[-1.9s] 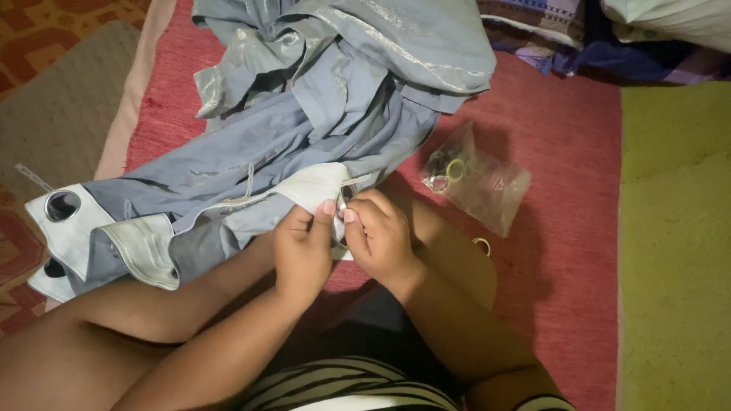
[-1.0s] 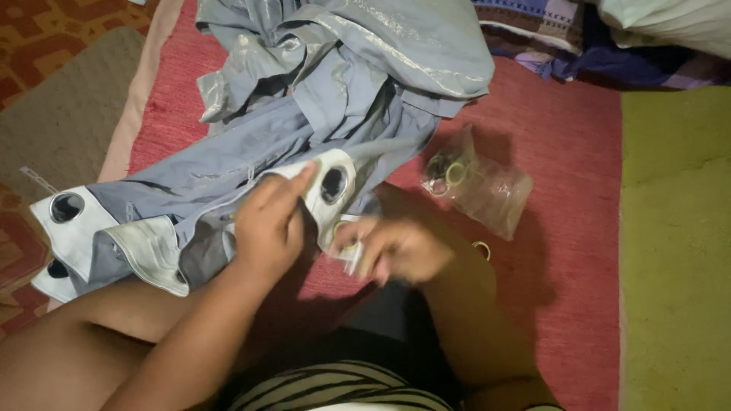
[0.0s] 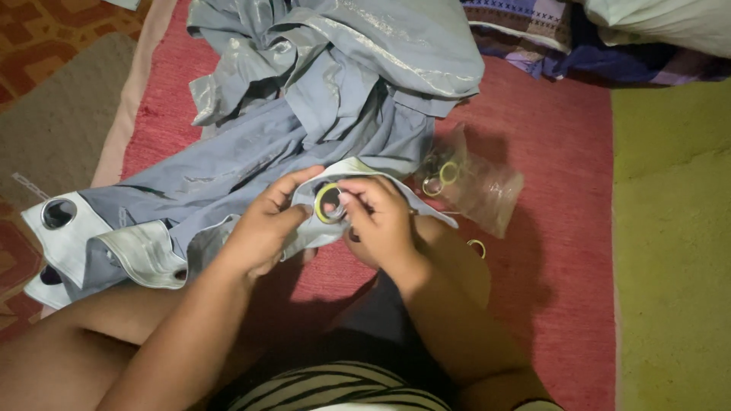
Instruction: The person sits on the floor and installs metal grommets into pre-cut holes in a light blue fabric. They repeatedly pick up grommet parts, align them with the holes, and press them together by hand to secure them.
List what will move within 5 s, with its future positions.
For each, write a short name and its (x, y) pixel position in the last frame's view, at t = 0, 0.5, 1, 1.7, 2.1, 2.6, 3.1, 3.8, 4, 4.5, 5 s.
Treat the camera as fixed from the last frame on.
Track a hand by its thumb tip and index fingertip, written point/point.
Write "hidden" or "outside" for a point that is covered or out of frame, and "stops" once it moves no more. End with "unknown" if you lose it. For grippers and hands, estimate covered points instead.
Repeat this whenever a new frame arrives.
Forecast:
yellow-rimmed metal grommet: (330, 202) (328, 200) (334, 198) (329, 212) (335, 214) (338, 192) (334, 191) (309, 212) (302, 219) (284, 234) hidden
left hand: (311, 211)/(322, 170) (318, 199)/(324, 176) (327, 202)/(328, 180) (322, 203)/(324, 195) (329, 206)/(326, 199) (330, 202)/(325, 188) (319, 198)/(307, 197) (302, 168)/(288, 108) (327, 156)/(320, 161) (324, 168)/(337, 190) (350, 205)/(347, 194)
right hand: (344, 197)/(342, 186) (345, 195)/(349, 185) (348, 200)/(345, 198) (343, 205)/(334, 188) (343, 205)/(335, 195) (348, 197)/(345, 196) (342, 197)/(349, 197) (367, 178)/(362, 163) (369, 177)/(370, 157) (374, 179)/(373, 167) (369, 184)/(371, 178)

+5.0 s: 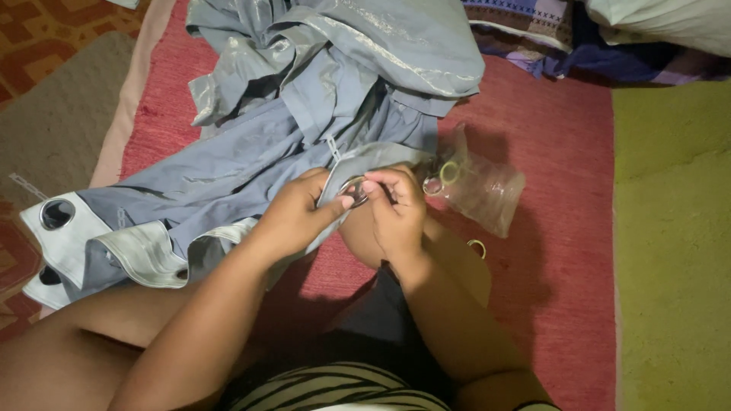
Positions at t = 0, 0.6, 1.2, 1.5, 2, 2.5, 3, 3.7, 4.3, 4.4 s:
yellow-rimmed metal grommet: (353, 192) (325, 171) (353, 167) (344, 178) (348, 182) (347, 182) (317, 170) (298, 254) stops
yellow grommet ring: hidden hidden hidden hidden hidden hidden hidden (348, 208) (341, 193) (338, 194)
silver grommet ring: hidden hidden hidden hidden hidden hidden (388, 200) (384, 233) (369, 229) (371, 230)
left hand: (348, 205)/(346, 193) (315, 183)/(334, 168) (331, 186)/(320, 176) (329, 187)/(338, 185) (326, 187)/(336, 191) (327, 185)/(337, 190) (295, 166)/(311, 166) (293, 167)/(298, 165) (328, 189)/(336, 175) (327, 186)/(335, 172)
right hand: (368, 183)/(369, 177) (379, 194)/(385, 167) (354, 196)/(354, 183) (350, 202)/(341, 194) (335, 201)/(341, 197) (339, 195)/(343, 191) (407, 159)/(399, 164) (366, 201)/(363, 184) (352, 188)/(356, 180) (351, 186)/(356, 172)

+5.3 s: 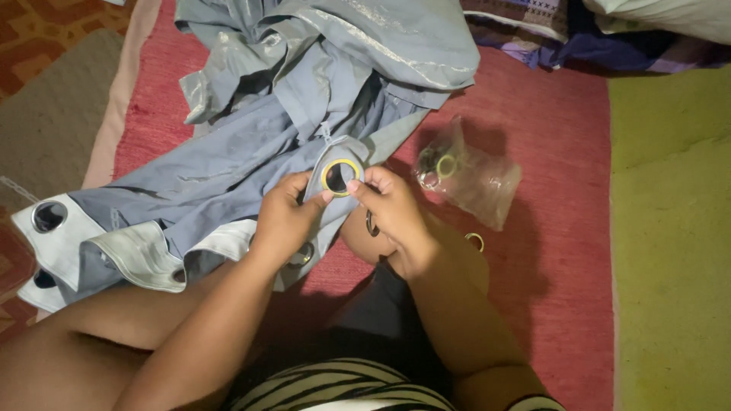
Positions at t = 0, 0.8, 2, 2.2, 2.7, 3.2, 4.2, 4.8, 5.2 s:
yellow grommet ring: (340, 177) (397, 130) (352, 148) stops
silver grommet ring: (372, 223) hidden (312, 199) (305, 193) (314, 192) (317, 194) (320, 187) (320, 190) (324, 193)
left hand: (330, 196)/(326, 178) (328, 219)/(317, 174) (309, 200)/(311, 181) (302, 193)/(305, 175) (305, 189)/(311, 181) (307, 192)/(308, 186) (306, 184)/(306, 169) (310, 188)/(312, 178) (316, 189)/(314, 192)
right hand: (351, 184)/(351, 188) (417, 143)/(410, 145) (322, 194)/(330, 180) (323, 201)/(320, 185) (327, 197)/(323, 190) (327, 198)/(319, 185) (329, 192)/(325, 183) stops

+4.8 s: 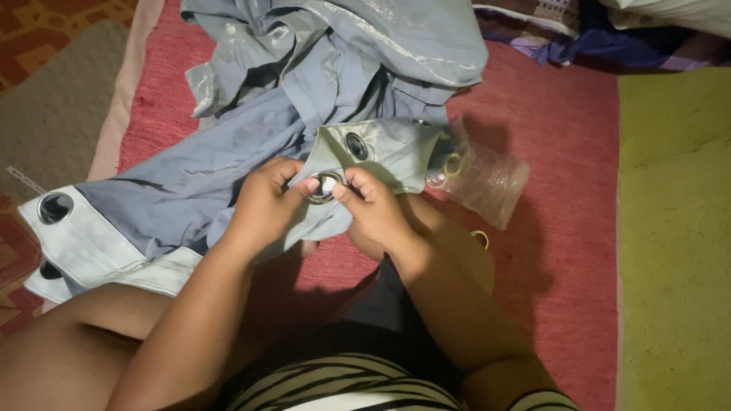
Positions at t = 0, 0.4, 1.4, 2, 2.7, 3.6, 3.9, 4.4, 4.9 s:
light blue curtain fabric: (303, 130) (303, 130) (302, 130) (301, 131) (300, 130) (303, 131) (303, 128) (313, 104) (329, 146)
silver grommet ring: (324, 187) (328, 190) (341, 182) (335, 186) (332, 189) (336, 193) (328, 192) (333, 177) (346, 95)
left hand: (314, 185)/(316, 174) (320, 185)/(318, 189) (327, 201)/(322, 174) (324, 191)/(324, 180) (323, 193)/(326, 172) (326, 196)/(327, 180) (318, 194)/(316, 181) (326, 186)/(317, 169) (325, 95)/(356, 32)
right hand: (334, 189)/(329, 184) (335, 188)/(328, 181) (348, 175)/(342, 167) (340, 182)/(346, 145) (345, 192)/(353, 159) (347, 192)/(350, 168) (341, 194)/(342, 166) (347, 167)/(346, 145) (361, 107)/outside

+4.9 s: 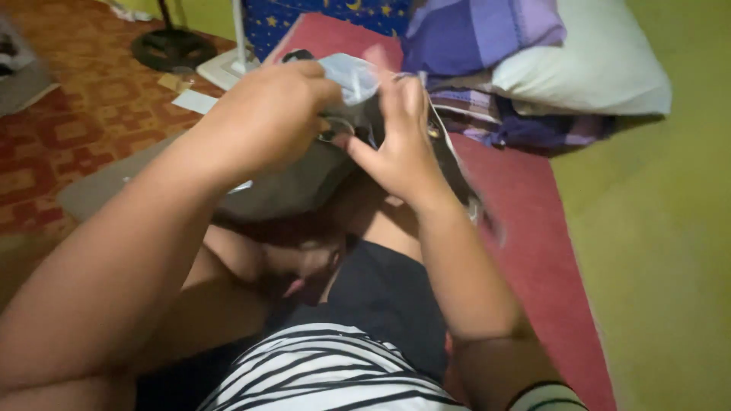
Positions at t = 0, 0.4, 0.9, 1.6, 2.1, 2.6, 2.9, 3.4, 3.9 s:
light blue curtain fabric: (326, 154) (345, 175) (306, 141) (297, 136) stops
silver grommet ring: (335, 130) (337, 156) (326, 172) (320, 161) (324, 171) stops
left hand: (325, 131)/(339, 104) (334, 147)/(336, 100) (315, 176)/(316, 169) (308, 175)/(308, 164) (302, 168)/(301, 159) (303, 170)/(293, 150) (303, 168)/(302, 154) (314, 174)/(314, 159) (325, 184)/(314, 163)
right hand: (342, 138)/(378, 59) (347, 160)/(351, 154) (335, 172)/(328, 167) (327, 154)/(326, 143) (328, 164)/(319, 156) (328, 168)/(323, 161) (330, 167)/(333, 157) (331, 167)/(327, 161) (330, 164)/(326, 156)

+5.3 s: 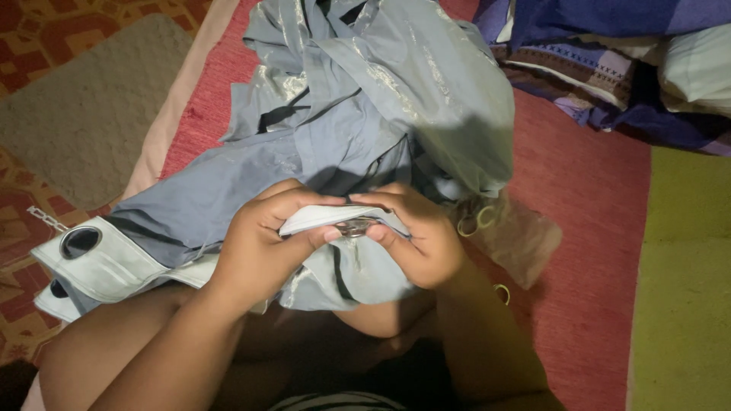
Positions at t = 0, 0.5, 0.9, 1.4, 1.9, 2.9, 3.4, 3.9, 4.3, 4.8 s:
silver grommet ring: (354, 226) (351, 221) (353, 220) (356, 228) (343, 232) (341, 223) (348, 219) (353, 222) (354, 221) (369, 205)
left hand: (337, 237)/(341, 207) (337, 227)/(337, 207) (336, 228)/(334, 204) (337, 234)/(341, 211) (319, 224)/(334, 199) (329, 210)/(327, 195) (335, 226)/(338, 202) (335, 229)/(340, 195) (342, 249)/(345, 195) (360, 272)/(364, 262)
right hand: (370, 228)/(358, 197) (367, 219)/(357, 195) (364, 221)/(360, 206) (363, 229)/(364, 212) (356, 231)/(352, 208) (347, 245)/(349, 214) (360, 232)/(353, 190) (360, 230)/(354, 199) (360, 214)/(362, 189) (370, 206)/(394, 155)

